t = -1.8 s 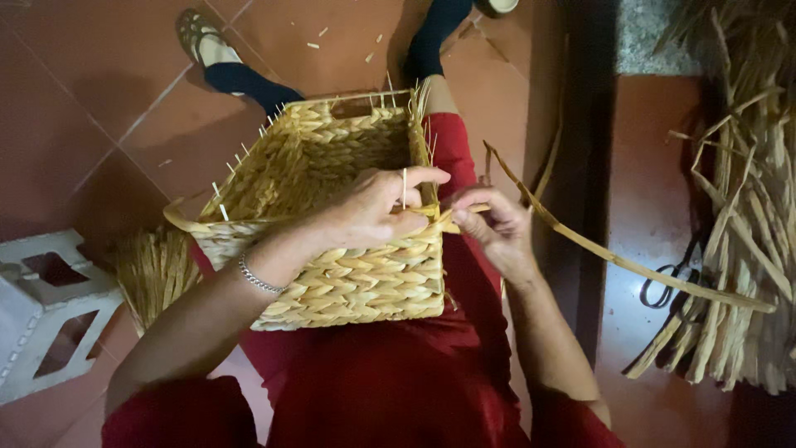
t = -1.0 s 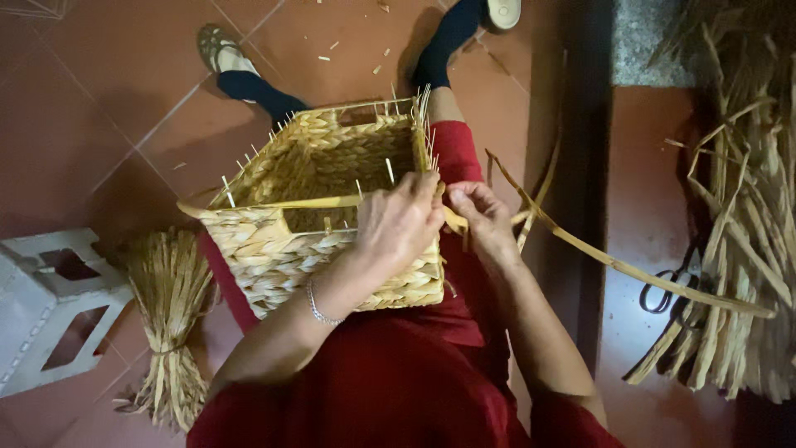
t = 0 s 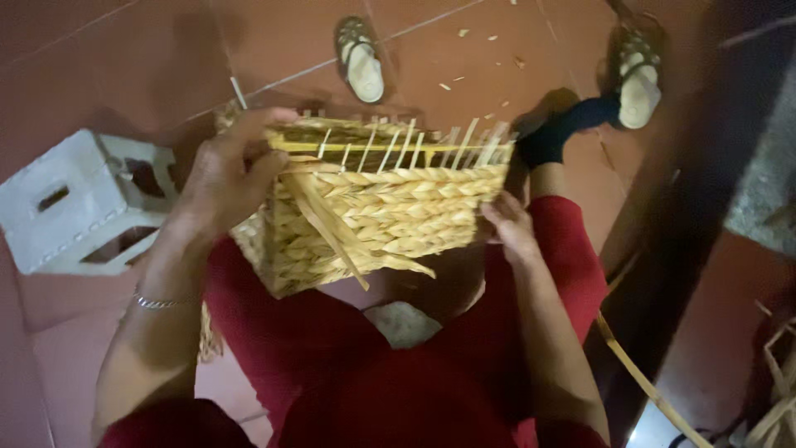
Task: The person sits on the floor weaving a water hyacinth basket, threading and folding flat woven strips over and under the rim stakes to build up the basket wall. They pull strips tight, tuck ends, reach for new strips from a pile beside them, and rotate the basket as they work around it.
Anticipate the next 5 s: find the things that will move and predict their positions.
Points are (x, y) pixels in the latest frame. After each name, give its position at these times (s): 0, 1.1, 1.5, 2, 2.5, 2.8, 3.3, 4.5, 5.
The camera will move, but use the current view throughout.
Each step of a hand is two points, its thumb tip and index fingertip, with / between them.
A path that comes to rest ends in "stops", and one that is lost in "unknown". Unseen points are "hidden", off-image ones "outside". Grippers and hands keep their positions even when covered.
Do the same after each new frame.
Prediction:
woven water hyacinth basket: (371, 205) (450, 192) (446, 190) (450, 189) (446, 187) (440, 184) (437, 179) (427, 220) hidden
long dried water hyacinth strip: (647, 388) (647, 388) (647, 388) (647, 388) (647, 388) (647, 388) (647, 388) (647, 388) (610, 386)
left hand: (285, 158)/(289, 119) (349, 193)/(359, 172) (350, 200)/(361, 172) (372, 202)/(363, 174) (366, 193)/(356, 184) (365, 200)/(355, 188) (311, 119)/(313, 106) (311, 206)/(308, 193) unknown
right hand: (484, 198)/(494, 183) (373, 194)/(375, 179) (364, 195)/(366, 187) (372, 190)/(375, 188) (380, 193)/(382, 191) (378, 196)/(381, 193) (368, 207)/(369, 201) (383, 274)/(383, 256) outside

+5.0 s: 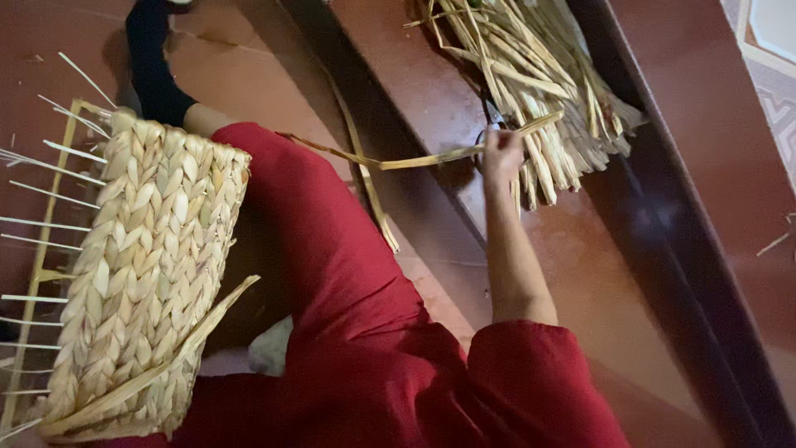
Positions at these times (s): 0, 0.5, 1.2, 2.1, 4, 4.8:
long dried water hyacinth strip: (417, 162) (418, 189) (207, 208) (225, 208) (366, 20) (366, 20)
right hand: (486, 117)/(495, 125) (512, 96)/(513, 105) (234, 187)/(242, 192) (165, 326)/(141, 320) (547, 192)/(549, 200) (575, 191)/(600, 185)

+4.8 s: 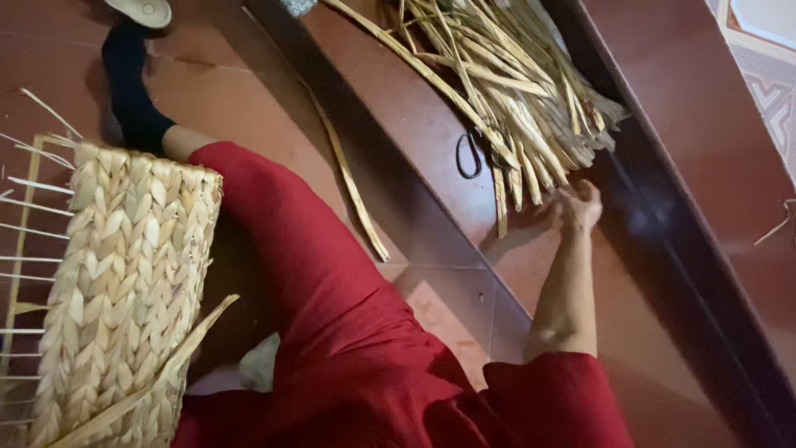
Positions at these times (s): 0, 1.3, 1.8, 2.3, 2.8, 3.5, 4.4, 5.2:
woven water hyacinth basket: hidden (55, 272) (31, 280) (8, 292) (13, 287) (38, 275) (21, 287) (49, 270)
tapered dried water hyacinth strip: hidden (283, 95) (67, 269) (53, 272) (25, 227) (76, 251) (65, 260) (109, 253)
right hand: (560, 179)/(586, 171) (222, 138)/(212, 122) (17, 347)/(12, 341) (10, 355)/(2, 352) (51, 357)/(34, 357) (109, 367)/(92, 351) outside (39, 335)/(30, 320)

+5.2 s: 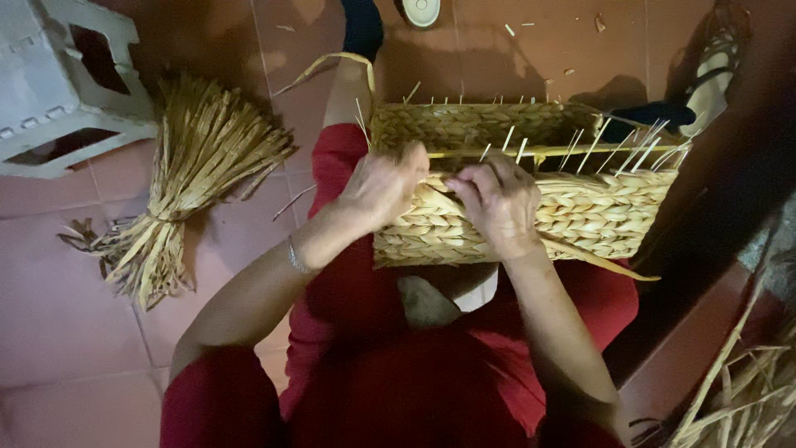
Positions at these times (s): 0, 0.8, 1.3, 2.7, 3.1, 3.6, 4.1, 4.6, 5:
tapered dried water hyacinth strip: (547, 239) (551, 231) (589, 178) (569, 167) (589, 195) (583, 209) (585, 198) (588, 196) (589, 212)
left hand: (415, 169)/(412, 170) (443, 153)/(460, 149) (451, 152)/(452, 157) (431, 169)/(428, 164) (449, 163)/(452, 135) (448, 164)/(441, 141) (430, 157)/(456, 128) (450, 190)/(476, 170) (465, 183)/(462, 167)
right hand: (448, 181)/(467, 178) (465, 213)/(475, 206) (485, 188)/(498, 180) (466, 177)/(491, 175) (505, 217)/(519, 202) (575, 225)/(615, 205) (461, 217)/(472, 193) (486, 194)/(489, 188) (487, 168)/(495, 163)

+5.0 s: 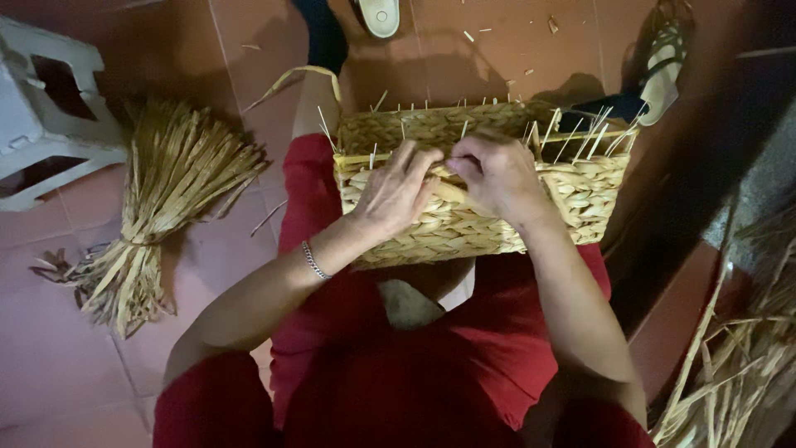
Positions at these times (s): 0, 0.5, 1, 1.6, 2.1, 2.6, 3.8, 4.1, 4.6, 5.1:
tapered dried water hyacinth strip: (547, 199) (542, 203) (519, 210) (520, 219) (576, 171) (565, 171) (544, 216) stops
left hand: (432, 182)/(428, 167) (415, 173)/(415, 166) (428, 146)/(435, 117) (433, 149)/(448, 134) (443, 202)/(447, 174) (440, 185)/(442, 179) (454, 187)/(475, 162) (478, 194)/(472, 158) (458, 186)/(451, 186) (465, 158)/(453, 144)
right hand: (448, 165)/(455, 159) (448, 174)/(462, 175) (601, 235)/(612, 225) (491, 218)/(501, 203) (472, 165)/(480, 164) (465, 166)/(486, 156) (498, 194)/(508, 188) (496, 156)/(503, 153) (484, 168)/(506, 161) (506, 182)/(519, 178)

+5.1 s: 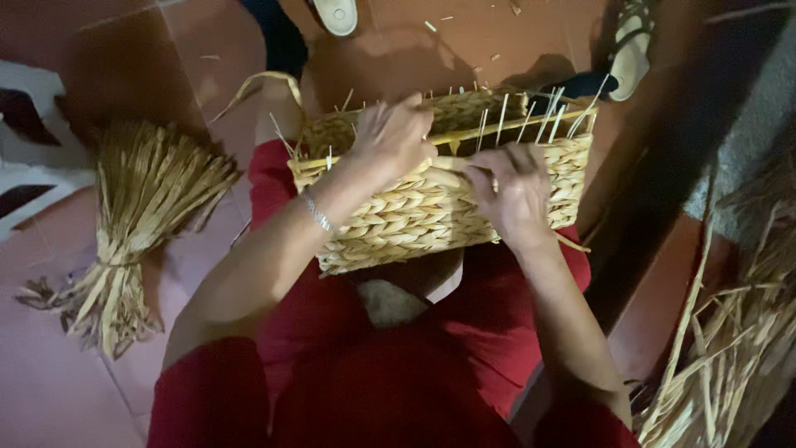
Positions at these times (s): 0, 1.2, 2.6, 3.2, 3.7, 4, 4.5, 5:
tapered dried water hyacinth strip: (510, 205) (455, 210) (408, 132) (470, 96) (527, 133) (517, 134) (477, 141) (507, 127)
left hand: (430, 148)/(417, 135) (436, 160)/(433, 152) (365, 75)/(352, 72) (447, 156)/(438, 157) (487, 137)/(475, 151) (501, 118)/(485, 125) (473, 69)/(464, 74) (314, 167)/(307, 148)
right hand: (470, 169)/(481, 164) (444, 181)/(444, 163) (440, 181)/(446, 161) (460, 193)/(463, 194) (457, 203)/(467, 206) (506, 177)/(506, 169) (478, 127)/(487, 126) (490, 182)/(483, 168)

